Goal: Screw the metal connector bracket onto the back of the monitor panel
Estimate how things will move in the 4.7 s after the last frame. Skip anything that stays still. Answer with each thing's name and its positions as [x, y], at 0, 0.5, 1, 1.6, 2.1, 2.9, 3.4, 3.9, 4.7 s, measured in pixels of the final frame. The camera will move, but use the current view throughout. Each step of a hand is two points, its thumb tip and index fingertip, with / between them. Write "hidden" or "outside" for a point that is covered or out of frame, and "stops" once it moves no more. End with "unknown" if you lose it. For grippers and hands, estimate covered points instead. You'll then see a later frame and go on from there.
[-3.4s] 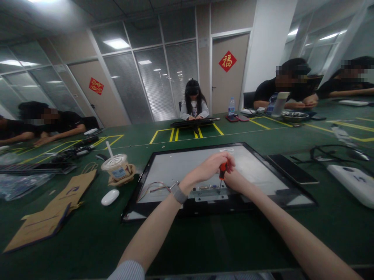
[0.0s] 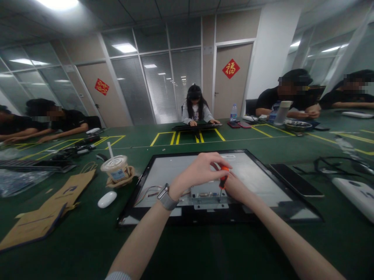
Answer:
left hand: [230, 174]/[234, 171] [230, 172]/[235, 170] [228, 171]/[232, 169] [229, 171]/[229, 167] [229, 173]/[232, 171] [232, 172]/[225, 170] [225, 168]/[232, 167] [227, 165]/[230, 166] [231, 167]/[231, 168]

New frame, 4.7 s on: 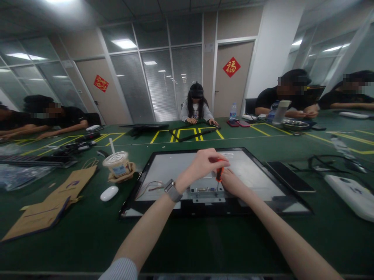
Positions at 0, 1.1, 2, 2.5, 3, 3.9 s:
left hand: [228, 163]/[228, 164] [233, 167]/[235, 166] [228, 161]/[238, 160] [231, 166]/[236, 163] stops

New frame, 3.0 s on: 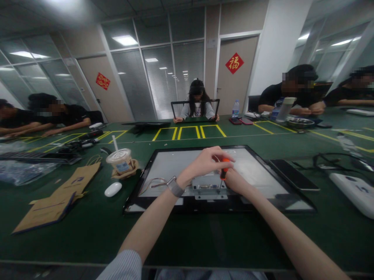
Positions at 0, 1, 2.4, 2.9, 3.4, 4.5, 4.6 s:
orange and black screwdriver: [223, 173] [222, 172] [222, 172] [221, 172] [225, 173] [215, 174] [215, 173]
left hand: [234, 165]/[235, 163] [232, 161]/[236, 161] [230, 164]/[235, 163] [228, 159]/[235, 158] [230, 159]/[236, 159] [215, 169]/[218, 159] [215, 169]/[219, 157]

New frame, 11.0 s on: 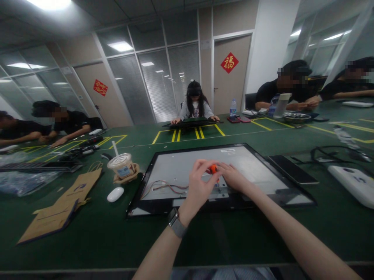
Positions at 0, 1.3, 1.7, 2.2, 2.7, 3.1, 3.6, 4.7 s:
left hand: [218, 172]/[219, 163] [209, 167]/[213, 154] [216, 171]/[218, 162] [215, 171]/[215, 157] [219, 176]/[220, 162] [217, 171]/[215, 160] [216, 173]/[216, 158] [213, 170]/[218, 157]

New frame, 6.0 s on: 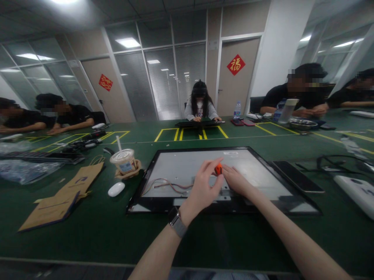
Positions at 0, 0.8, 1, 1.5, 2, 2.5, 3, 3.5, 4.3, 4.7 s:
orange and black screwdriver: [219, 173] [218, 173] [219, 173] [219, 174] [219, 173] [218, 172] [219, 173] [209, 168] stops
left hand: [221, 176]/[224, 160] [220, 176]/[225, 161] [220, 175]/[225, 160] [219, 174]/[224, 160] [217, 172]/[224, 161] [218, 171]/[221, 160] [216, 173]/[222, 158] [211, 165]/[205, 150] [211, 166]/[209, 158] [211, 166]/[210, 158]

